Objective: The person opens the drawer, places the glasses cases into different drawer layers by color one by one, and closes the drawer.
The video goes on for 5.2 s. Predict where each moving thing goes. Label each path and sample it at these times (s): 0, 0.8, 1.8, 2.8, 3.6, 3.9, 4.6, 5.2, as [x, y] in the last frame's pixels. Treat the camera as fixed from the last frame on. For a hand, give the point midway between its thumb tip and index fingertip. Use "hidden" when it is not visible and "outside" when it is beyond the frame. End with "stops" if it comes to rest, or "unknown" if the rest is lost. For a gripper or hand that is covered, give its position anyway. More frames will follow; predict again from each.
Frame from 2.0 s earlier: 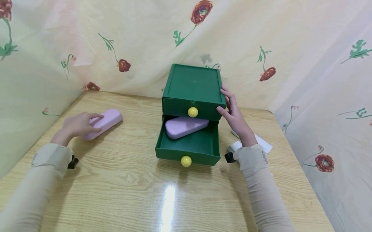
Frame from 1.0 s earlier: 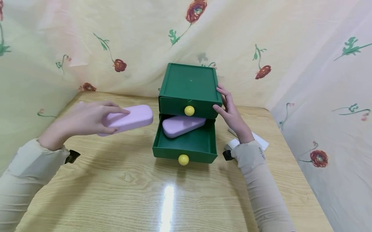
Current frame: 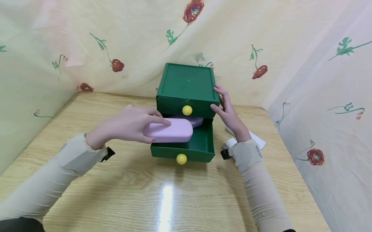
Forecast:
lilac glasses case: [167, 130] [186, 136] [186, 133] stops
left hand: [168, 133] [188, 139] [190, 139] [190, 138] [185, 140] [184, 150] [183, 165] [185, 167]

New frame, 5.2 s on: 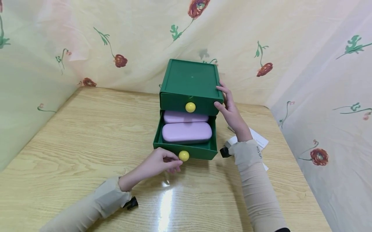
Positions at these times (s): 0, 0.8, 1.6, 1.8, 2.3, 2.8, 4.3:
lilac glasses case: [187, 131] [187, 131] [187, 123] [187, 119] [188, 116] hidden hidden
green drawer with yellow knob: [185, 143] [186, 142] [186, 134] [186, 130] [187, 125] [188, 121] [188, 120]
left hand: [188, 165] [190, 162] [192, 150] [192, 146] [193, 137] [194, 130] [168, 94]

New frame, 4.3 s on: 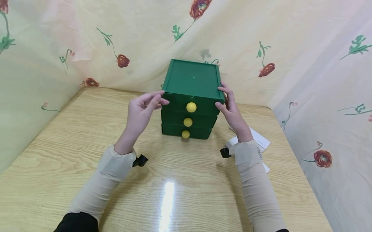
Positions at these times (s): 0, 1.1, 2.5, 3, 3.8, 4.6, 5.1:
left hand: [169, 94] [168, 81] [175, 87] stops
right hand: [223, 93] [223, 94] [229, 102] [220, 126] [200, 139] [191, 136] [190, 136]

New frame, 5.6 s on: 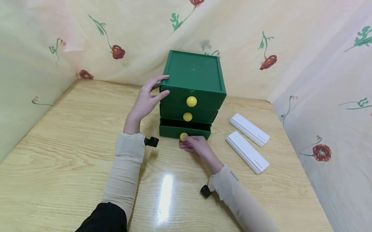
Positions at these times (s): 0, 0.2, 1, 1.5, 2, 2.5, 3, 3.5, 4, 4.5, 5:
green drawer with yellow knob: [185, 130] [185, 132] [184, 137] [185, 140] [184, 143] [184, 145] stops
right hand: [188, 138] [188, 141] [188, 151] [187, 157] [187, 163] [186, 167] [184, 169] [185, 169] [197, 173] [216, 173] [241, 155]

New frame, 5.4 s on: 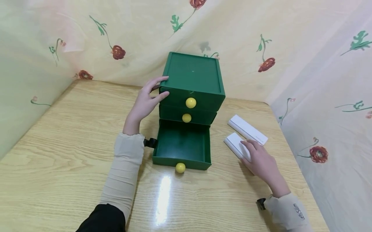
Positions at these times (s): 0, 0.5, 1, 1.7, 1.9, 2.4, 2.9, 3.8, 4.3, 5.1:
white glasses case: [245, 151] [243, 151] [239, 145] [216, 140] [207, 138] [190, 137] [182, 136] [181, 136] [181, 132] [182, 132]
right hand: [248, 150] [246, 151] [244, 147] [222, 143] [213, 141] [196, 140] [188, 140] [187, 138] [187, 134] [192, 136]

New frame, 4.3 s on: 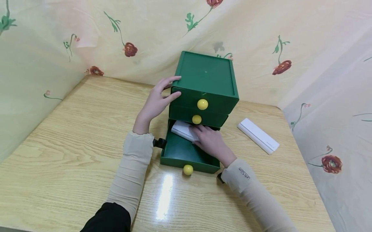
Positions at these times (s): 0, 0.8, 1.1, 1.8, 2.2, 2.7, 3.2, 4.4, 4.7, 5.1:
white glasses case: [259, 136] [259, 136] [259, 136] [259, 136] [259, 136] [257, 133] [257, 134] [254, 139] [253, 140] [249, 140]
right hand: [197, 135] [202, 138] [205, 141] [221, 140] [236, 137] [256, 135] [261, 135] [258, 140] [258, 141] [254, 143]

